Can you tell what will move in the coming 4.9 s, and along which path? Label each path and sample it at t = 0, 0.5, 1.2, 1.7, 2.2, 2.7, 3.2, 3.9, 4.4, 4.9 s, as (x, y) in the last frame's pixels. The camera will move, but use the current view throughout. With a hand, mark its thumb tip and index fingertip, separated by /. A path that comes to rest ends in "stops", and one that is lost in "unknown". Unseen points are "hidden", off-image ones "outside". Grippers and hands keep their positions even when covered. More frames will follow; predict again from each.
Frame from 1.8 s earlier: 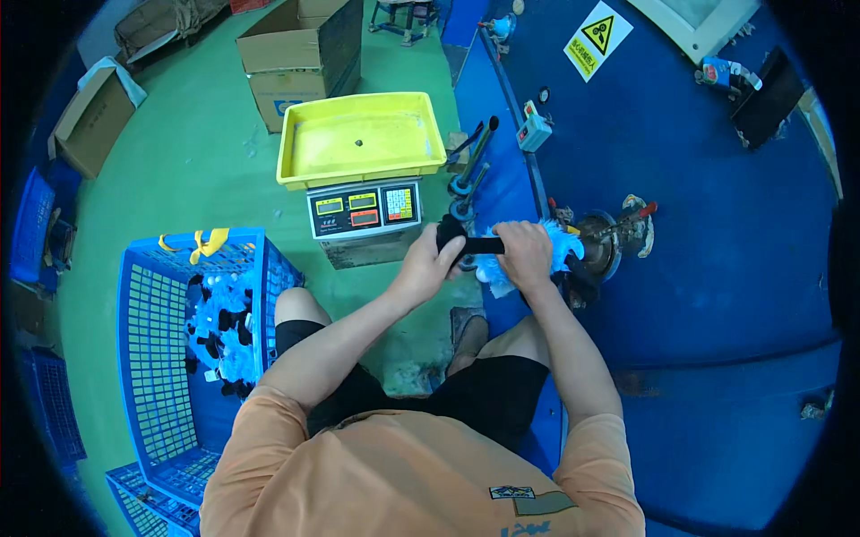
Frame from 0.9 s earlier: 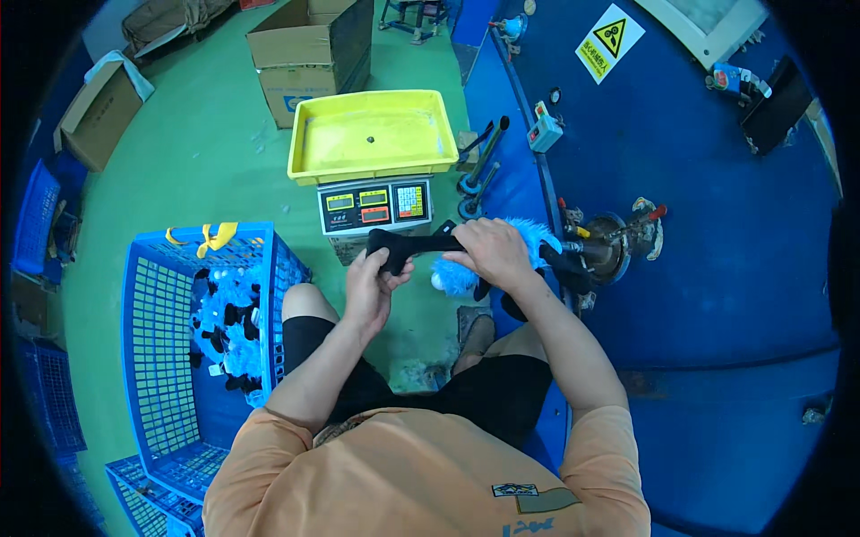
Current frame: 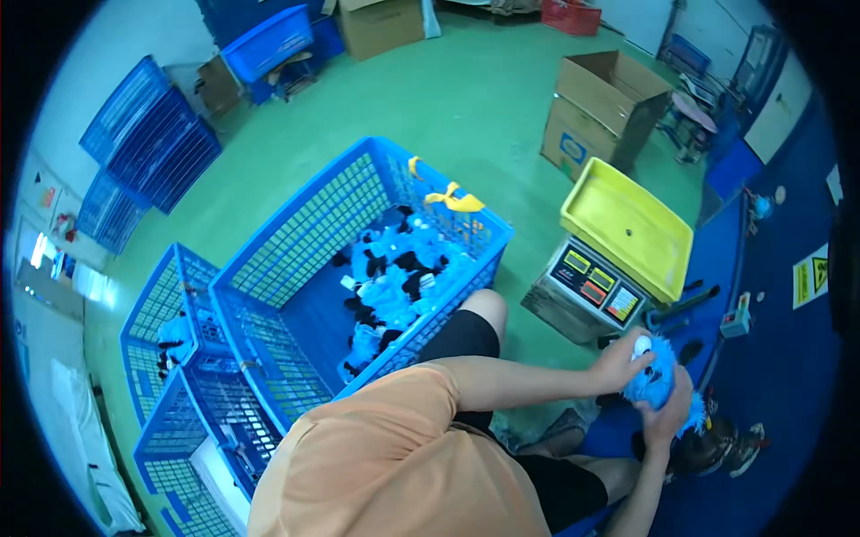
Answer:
left hand: (651, 364)/(652, 340) (647, 340)/(644, 336) (642, 327)/(646, 325) (643, 322)/(645, 319) (643, 341)/(649, 317) (651, 367)/(658, 345) (625, 359)/(630, 332) (630, 360)/(630, 339) (619, 364)/(621, 344) (623, 371)/(627, 343)
right hand: (657, 387)/(681, 367) (651, 381)/(674, 365) (654, 375)/(662, 373) (653, 376)/(660, 374) (649, 371)/(659, 371) (684, 370)/(682, 384) (679, 361)/(676, 373) (678, 362)/(677, 376) (677, 366)/(675, 377) (685, 368)/(683, 380)

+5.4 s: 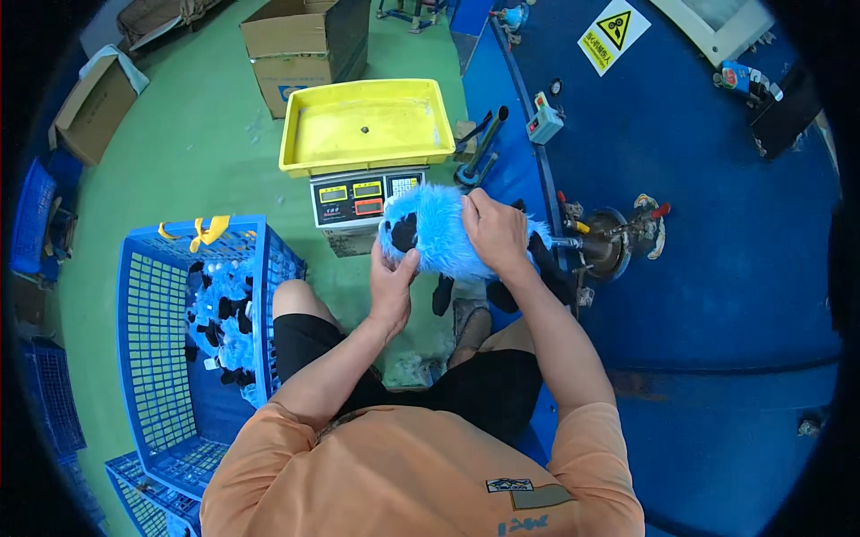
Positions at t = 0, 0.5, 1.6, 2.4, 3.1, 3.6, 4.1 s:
furry blue plush toy with black limbs: (456, 235) (431, 237) (482, 235) (440, 223) (419, 225) (336, 134) (358, 126)
left hand: (415, 253)/(400, 231) (380, 248)/(357, 223) (449, 258)/(429, 230) (449, 248)/(433, 230) (428, 251)/(423, 242) (328, 167)/(332, 170) (366, 153)/(366, 161)
right hand: (468, 205)/(478, 212) (438, 207)/(452, 214) (503, 203)/(512, 212) (488, 209)/(494, 218) (473, 208)/(481, 214) (495, 201)/(502, 206) (492, 200)/(502, 210)

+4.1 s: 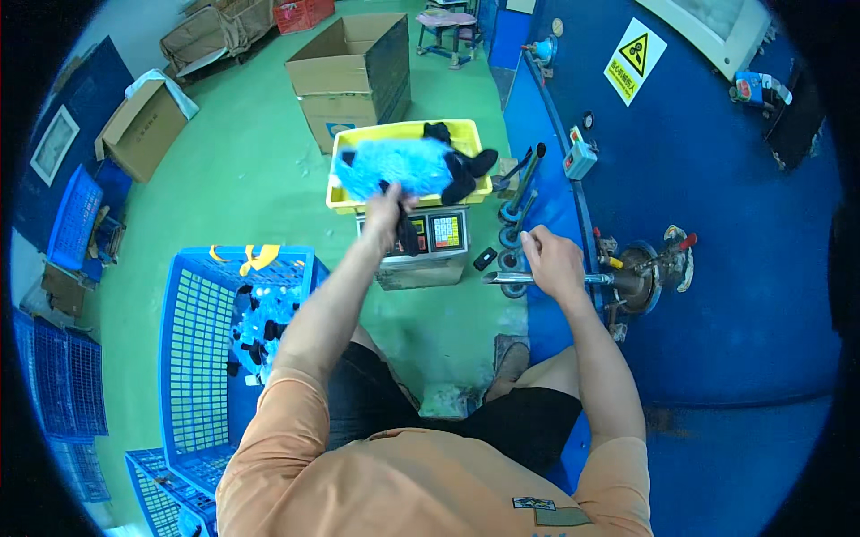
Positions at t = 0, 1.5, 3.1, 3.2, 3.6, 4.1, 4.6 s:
furry blue plush toy with black limbs: hidden hidden (313, 338) (313, 338) (319, 332) (259, 286) (385, 274)
left hand: (408, 193)/(410, 200) (405, 179)/(410, 193) (311, 349)/(304, 350) (311, 347)/(303, 348) (330, 331)/(324, 328) (237, 298)/(249, 281) (347, 277)/(361, 271)
right hand: (526, 239)/(537, 248) (530, 234)/(539, 242) (570, 244)/(571, 253) (569, 245)/(571, 254) (574, 256)/(574, 259) (487, 268)/(485, 262) (426, 309)/(427, 305)

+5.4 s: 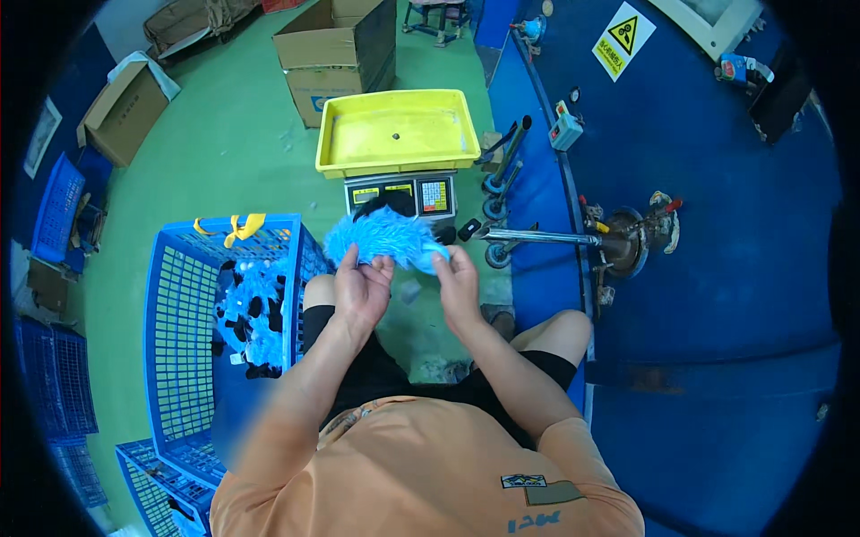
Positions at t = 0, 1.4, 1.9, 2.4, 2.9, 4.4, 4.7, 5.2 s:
furry blue plush toy with black limbs: (387, 238) (515, 238) (521, 227) (519, 241) (508, 231) (572, 248) (544, 248) (552, 250)
left hand: (354, 245)/(364, 244) (472, 256)/(473, 246) (460, 249)/(463, 240) (469, 245)/(475, 230) (462, 260)/(475, 238) (503, 232)/(508, 235) (478, 249)/(480, 248) (462, 248)/(464, 248)
right hand: (435, 259)/(430, 255) (523, 222)/(516, 197) (545, 211)/(546, 200) (543, 171)/(548, 174) (514, 223)/(521, 205) (556, 244)/(553, 228) (525, 245)/(526, 228) (523, 245)/(527, 230)

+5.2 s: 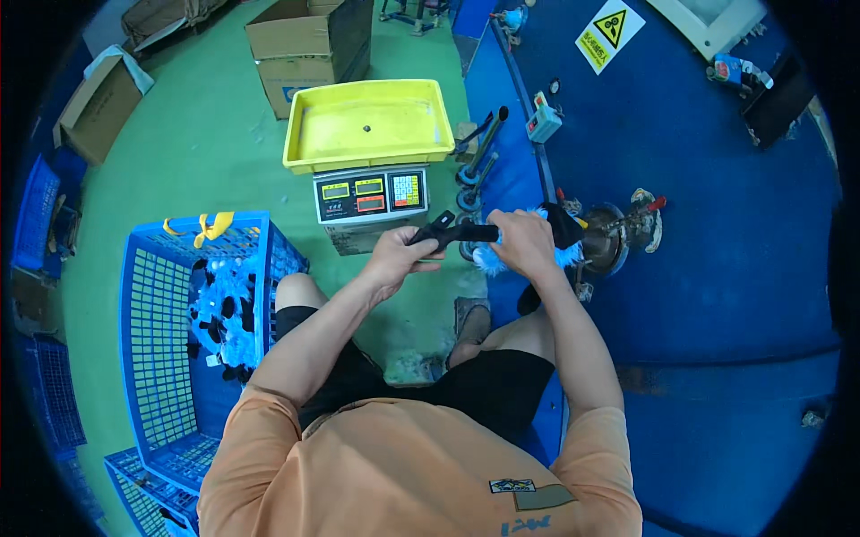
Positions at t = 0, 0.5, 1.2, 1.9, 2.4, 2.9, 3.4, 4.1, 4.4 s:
furry blue plush toy with black limbs: (527, 246) (528, 249) (531, 250) (502, 245) (470, 236) (483, 243) (494, 236) (530, 237) (529, 237)
left hand: (433, 245)/(435, 245) (441, 242)/(445, 240) (454, 225)/(455, 227) (402, 239)/(407, 242) (357, 254)/(401, 257) (449, 269)/(446, 258) (456, 262)/(457, 248) (457, 223)/(455, 226) (466, 225)/(461, 225)
right hand: (497, 241)/(501, 225) (503, 242)/(507, 227) (505, 241)/(507, 224) (476, 242)/(478, 226) (439, 247)/(435, 224) (484, 234)/(491, 210) (492, 247)/(501, 216) (516, 239)/(514, 223) (508, 240)/(508, 223)

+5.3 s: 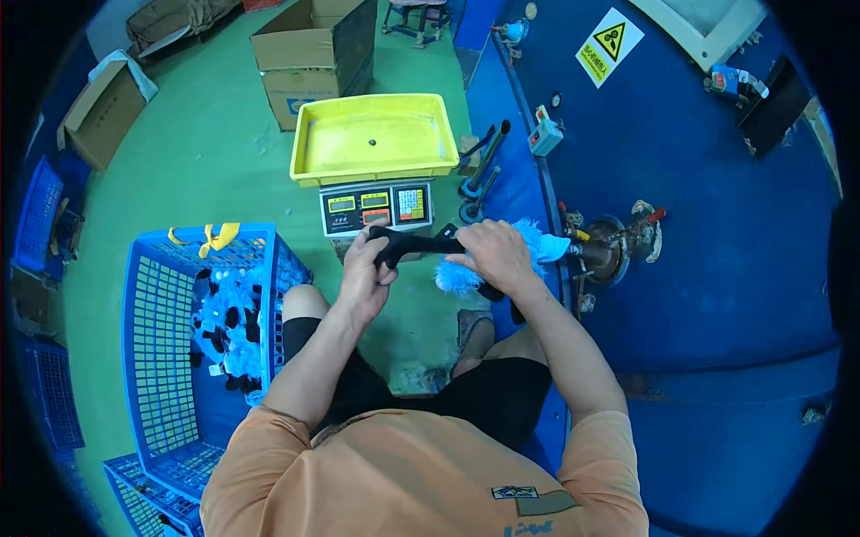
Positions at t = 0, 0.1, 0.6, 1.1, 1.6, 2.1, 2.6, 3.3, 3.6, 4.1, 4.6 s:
furry blue plush toy with black limbs: (494, 258) (484, 258) (504, 244) (490, 252) (495, 249) (490, 249) (466, 244) (500, 246) (457, 240) (503, 244) (473, 236)
left hand: (380, 241)/(387, 227) (371, 245)/(367, 220) (460, 239)/(453, 222) (436, 253)/(437, 242) (462, 243)/(449, 235) (441, 244)/(441, 230) (420, 246)/(409, 216) (461, 256)/(450, 218) (406, 236)/(402, 217) (471, 258)/(457, 232) (434, 233)/(423, 203)
right hand: (451, 255)/(467, 241) (438, 250)/(459, 242) (515, 208)/(531, 210) (487, 245)/(487, 229) (488, 243)/(494, 234) (485, 242)/(492, 236) (458, 245)/(465, 228) (521, 219)/(530, 232) (471, 216)/(480, 228) (531, 218)/(539, 232) (494, 214)/(503, 221)

